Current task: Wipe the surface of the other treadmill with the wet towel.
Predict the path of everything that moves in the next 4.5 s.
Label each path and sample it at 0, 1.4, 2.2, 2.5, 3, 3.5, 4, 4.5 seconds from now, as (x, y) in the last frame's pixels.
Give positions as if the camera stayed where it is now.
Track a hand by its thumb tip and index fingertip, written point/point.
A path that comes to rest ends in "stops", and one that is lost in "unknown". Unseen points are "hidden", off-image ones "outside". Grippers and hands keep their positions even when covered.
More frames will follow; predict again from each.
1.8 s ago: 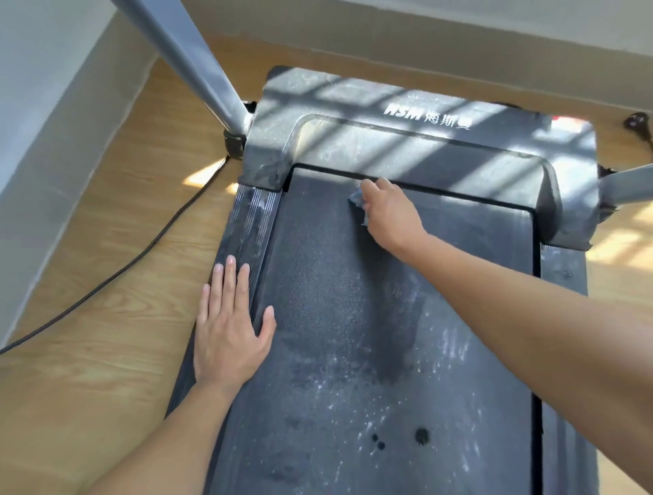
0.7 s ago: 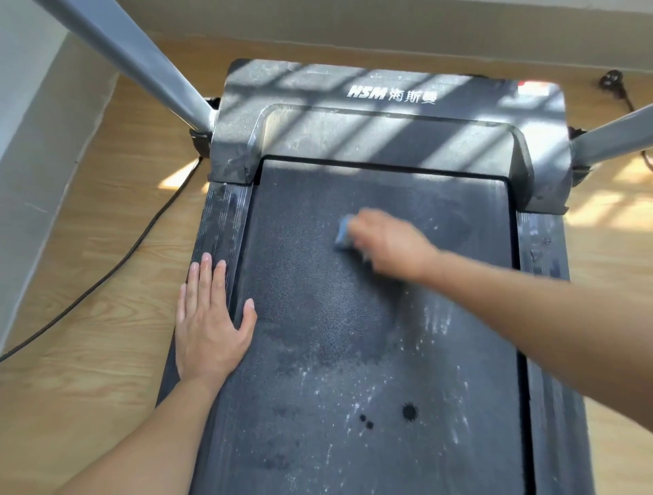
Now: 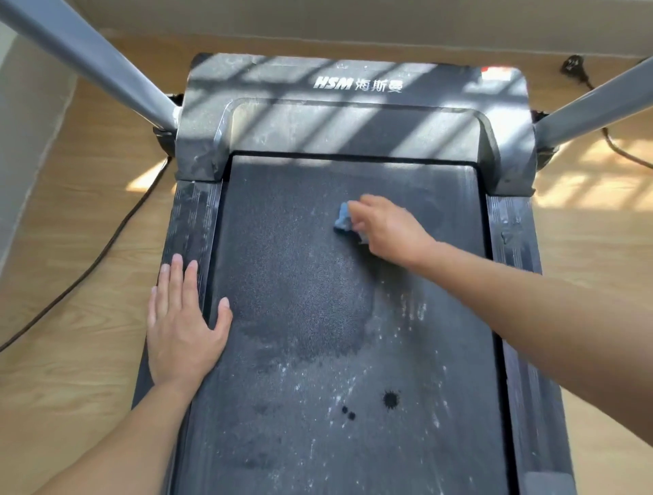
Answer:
small blue patterned towel: (346, 219) (392, 228) (405, 183) (382, 322) (388, 215) (391, 180) (422, 307) (453, 277)
left hand: (220, 297)/(185, 262) (222, 297)/(186, 263) (235, 258)/(211, 226) stops
right hand: (361, 226)/(353, 224) (409, 240)/(401, 236) (420, 189)/(419, 185) (402, 346)/(388, 337) (403, 224)/(402, 221) (407, 185)/(403, 185) (446, 325)/(440, 325) (477, 310)/(462, 280)

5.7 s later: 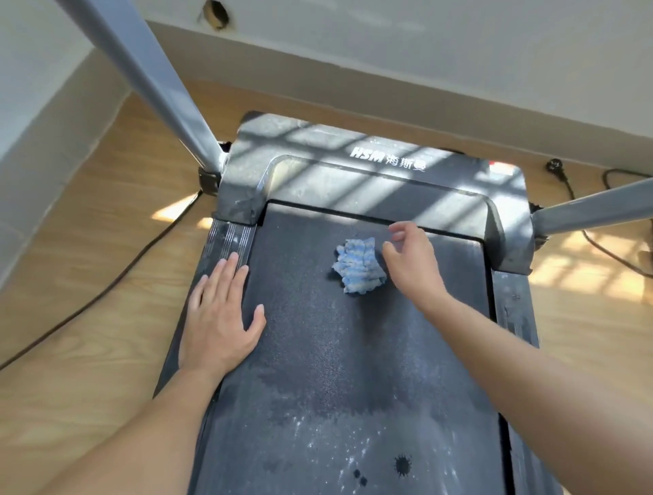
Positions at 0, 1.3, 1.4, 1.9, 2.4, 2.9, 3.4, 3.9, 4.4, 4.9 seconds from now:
small blue patterned towel: (358, 265) (395, 238) (452, 247) (275, 214) (454, 275) (316, 259) (272, 253) (344, 265) (459, 306) (395, 289)
left hand: (257, 302)/(239, 265) (252, 309)/(244, 281) stops
right hand: (389, 246)/(387, 232) (410, 250)/(402, 232) (463, 258)/(458, 242) (288, 216)/(284, 216) (469, 285)/(459, 279) (336, 264)/(328, 260) (294, 262)/(288, 258) (356, 275)/(355, 271) (485, 309)/(471, 302) (408, 296)/(405, 288)

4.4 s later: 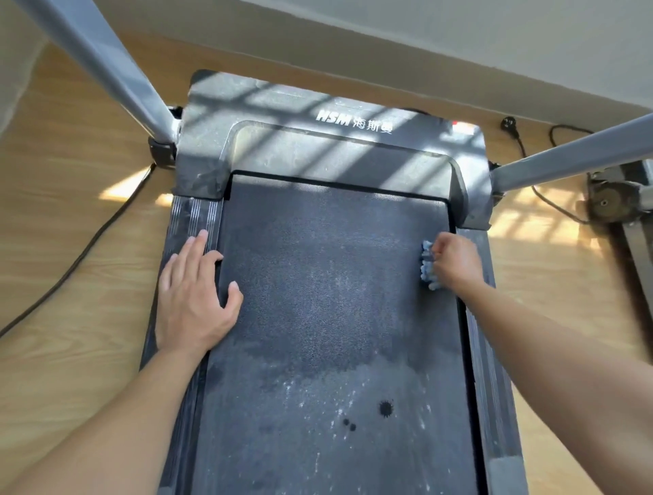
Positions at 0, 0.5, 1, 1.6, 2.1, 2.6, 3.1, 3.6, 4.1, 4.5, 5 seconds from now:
small blue patterned towel: (428, 265) (370, 256) (366, 266) (362, 280) (418, 316) (428, 305) (272, 299) (298, 275) (442, 308) (305, 313) (384, 332)
left hand: (230, 283)/(216, 260) (228, 285)/(217, 264) (198, 308)/(201, 277) (196, 315)/(197, 283) (198, 314)/(198, 284) (198, 315)/(198, 284) (193, 315)/(195, 283) stops
right hand: (452, 266)/(439, 261) (383, 260)/(379, 253) (230, 266)/(224, 260) (380, 288)/(371, 284) (445, 320)/(438, 316) (443, 307)/(438, 307) (293, 300)/(287, 294) (310, 281)/(308, 278) (464, 306)/(457, 305) (321, 312)/(317, 309) (393, 339)/(399, 331)

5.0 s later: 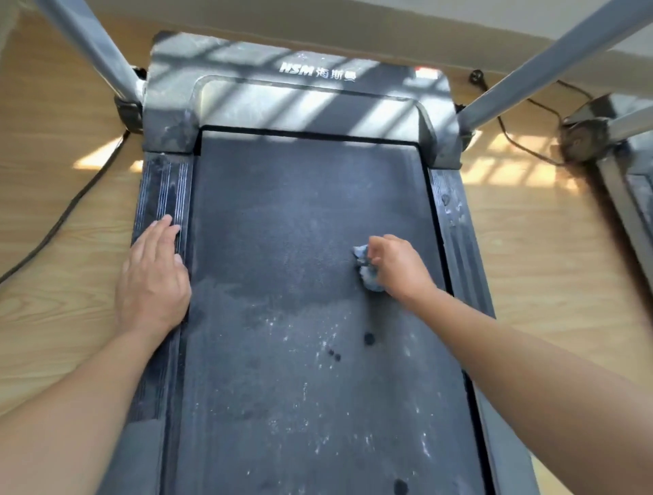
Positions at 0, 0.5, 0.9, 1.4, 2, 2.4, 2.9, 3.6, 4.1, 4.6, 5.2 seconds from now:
small blue patterned towel: (366, 267) (332, 266) (340, 262) (389, 263) (326, 272) (387, 260) (394, 246) outside hidden outside (616, 316)
left hand: (173, 260)/(173, 229) (176, 350)/(160, 316) (180, 351)/(161, 317) (176, 350)/(166, 316) (170, 354)/(161, 320) (188, 348)/(161, 303) unknown
right hand: (375, 273)/(380, 264) (348, 270)/(344, 265) (354, 268)/(350, 261) (407, 256)/(401, 254) (338, 270)/(344, 263) (400, 258)/(404, 257) (449, 180)/(439, 169) unknown

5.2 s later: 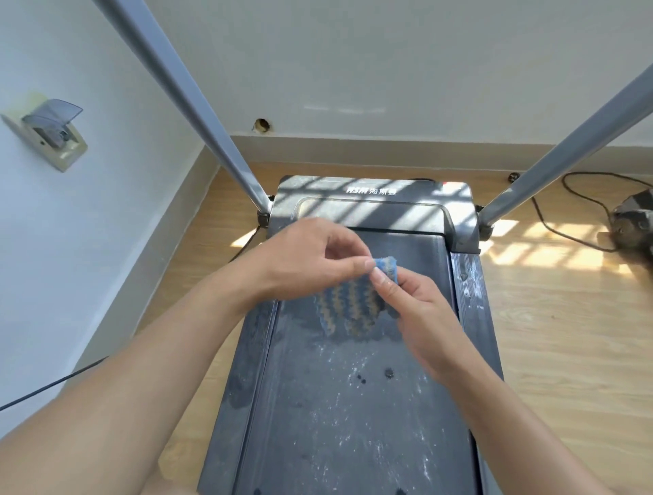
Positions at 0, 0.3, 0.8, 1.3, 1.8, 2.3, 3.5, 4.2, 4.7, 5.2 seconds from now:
small blue patterned towel: (353, 297) (361, 289) (312, 298) (297, 344) (278, 337) (288, 308) (292, 381) (305, 420) (324, 421) (328, 374)
left hand: (372, 263)/(373, 264) (358, 283)/(365, 278) (247, 280)/(253, 261) (258, 357)/(254, 331) (258, 357)/(253, 332) (255, 355)/(251, 331) (250, 360)/(252, 335) (253, 357)/(251, 332) (270, 365)/(275, 341) (267, 365)/(274, 342)
right hand: (373, 271)/(349, 281) (368, 274)/(368, 273) (310, 297)/(322, 295) (294, 354)/(301, 339) (289, 342)/(283, 334) (298, 306)/(291, 304) (304, 382)/(297, 378) (315, 423)/(308, 418) (333, 424)/(328, 419) (340, 377)/(333, 370)

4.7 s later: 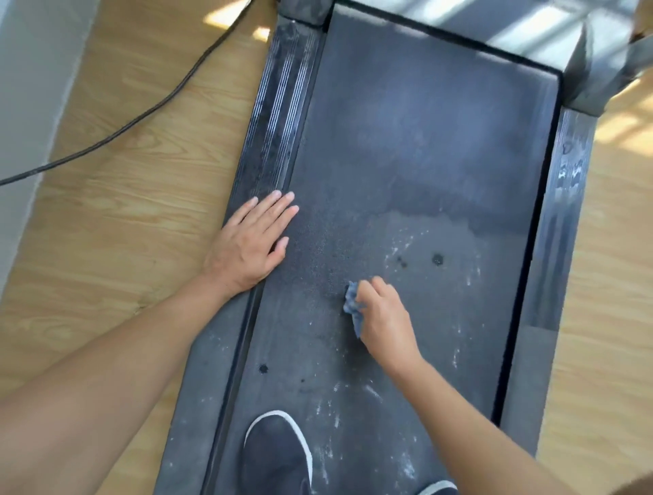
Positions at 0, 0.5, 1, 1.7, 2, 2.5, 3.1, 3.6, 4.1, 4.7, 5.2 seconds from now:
small blue patterned towel: (353, 306) (363, 252) (373, 180) (387, 293) (408, 220) (418, 285) (414, 300) (439, 318) (468, 264) (449, 220) (510, 209)
left hand: (283, 230)/(292, 197) (279, 229)/(289, 199) (271, 228)/(288, 203) (297, 232)/(290, 198) (299, 230)/(293, 197) (299, 231)/(293, 198) (295, 229)/(293, 198) (292, 227)/(292, 198) stops
right hand: (362, 309)/(360, 306) (377, 256)/(374, 249) (385, 190)/(380, 178) (392, 302)/(397, 292) (413, 225)/(416, 220) (424, 293)/(427, 290) (424, 307)/(426, 301) (450, 318)/(454, 316) (476, 263)/(483, 264) (466, 222)/(460, 216) (527, 203)/(523, 200)

